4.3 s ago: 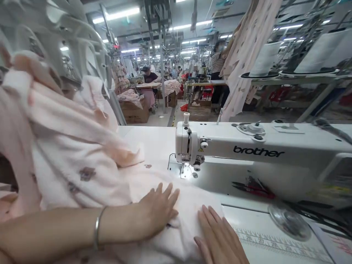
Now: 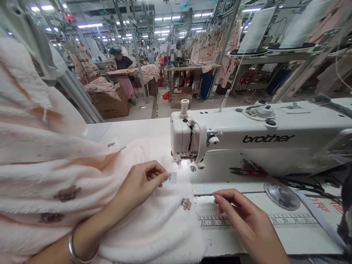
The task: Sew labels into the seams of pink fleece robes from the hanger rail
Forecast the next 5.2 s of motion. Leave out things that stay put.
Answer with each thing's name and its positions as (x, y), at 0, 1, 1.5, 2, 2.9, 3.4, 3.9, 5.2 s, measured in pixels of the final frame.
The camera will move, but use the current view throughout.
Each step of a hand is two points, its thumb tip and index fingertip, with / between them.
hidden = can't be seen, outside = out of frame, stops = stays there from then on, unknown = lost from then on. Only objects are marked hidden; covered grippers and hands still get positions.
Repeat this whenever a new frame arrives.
pink fleece robe: (88, 187) (108, 180) (113, 179) (114, 178) (108, 178) (108, 176) (108, 168) (113, 166)
small white size label: (171, 178) (182, 180) (182, 182) (182, 182) (184, 181) (183, 181) (179, 169) hidden
left hand: (173, 176)/(170, 180) (183, 176)/(180, 181) (182, 178)/(180, 182) (181, 178)/(179, 182) (178, 201)/(187, 186) (170, 197)/(186, 186) (168, 184)/(179, 176) (171, 176)/(178, 170)
right hand: (213, 197)/(211, 199) (192, 196)/(190, 185) (192, 197)/(188, 183) (193, 197)/(189, 182) (193, 198)/(188, 184) (197, 190)/(190, 180) (201, 176)/(185, 166) (202, 187)/(183, 171)

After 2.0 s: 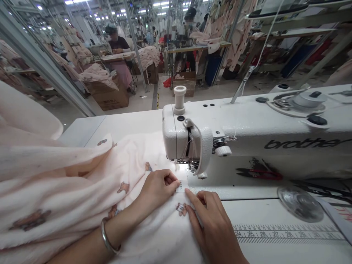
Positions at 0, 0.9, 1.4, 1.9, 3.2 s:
pink fleece robe: (93, 191) (84, 193) (85, 190) (87, 179) (93, 176)
small white size label: (180, 186) (181, 186) (181, 186) (177, 172) hidden
left hand: (179, 182)/(177, 186) (174, 211)/(184, 192) (165, 204)/(184, 193) (163, 189)/(176, 180) (167, 181)/(176, 173)
right hand: (191, 206)/(187, 188) (192, 207)/(186, 191) (196, 199)/(188, 185) (202, 180)/(184, 167) (202, 193)/(181, 173)

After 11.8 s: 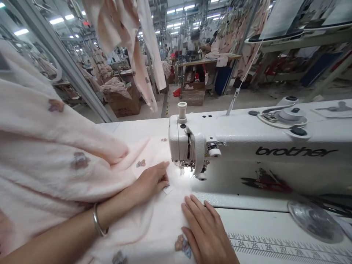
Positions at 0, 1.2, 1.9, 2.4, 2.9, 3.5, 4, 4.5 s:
pink fleece robe: (93, 176) (105, 177) (103, 177) (101, 178) (100, 177) (99, 177) (100, 169) (100, 169)
small white size label: (167, 189) (182, 184) (183, 185) (183, 186) (184, 187) (183, 188) (180, 176) (179, 174)
left hand: (170, 180)/(168, 183) (183, 181)/(180, 185) (178, 183)/(179, 180) (176, 214)/(184, 191) (175, 213)/(185, 192) (175, 214)/(185, 193) (169, 200)/(180, 182) (168, 196)/(179, 178)
right hand: (188, 223)/(181, 205) (191, 207)/(189, 191) (190, 207)/(189, 192) (191, 208)/(189, 192) (191, 208)/(190, 192) (195, 201)/(192, 190) (199, 174)/(188, 167) (203, 196)/(183, 176)

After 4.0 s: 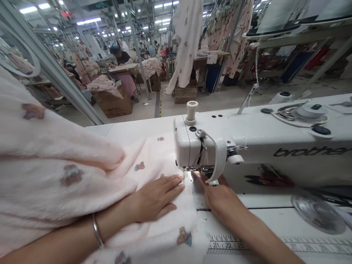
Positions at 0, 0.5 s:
right hand: (204, 177)/(192, 170) (210, 199)/(187, 180)

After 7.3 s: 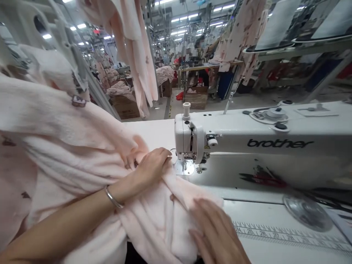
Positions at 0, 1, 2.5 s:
pink fleece robe: (99, 165) (107, 160) (96, 170)
left hand: (170, 158)/(170, 159) (174, 167)/(178, 167) (89, 90)/(91, 86)
right hand: (195, 227)/(193, 210) (199, 176)/(196, 176) unknown

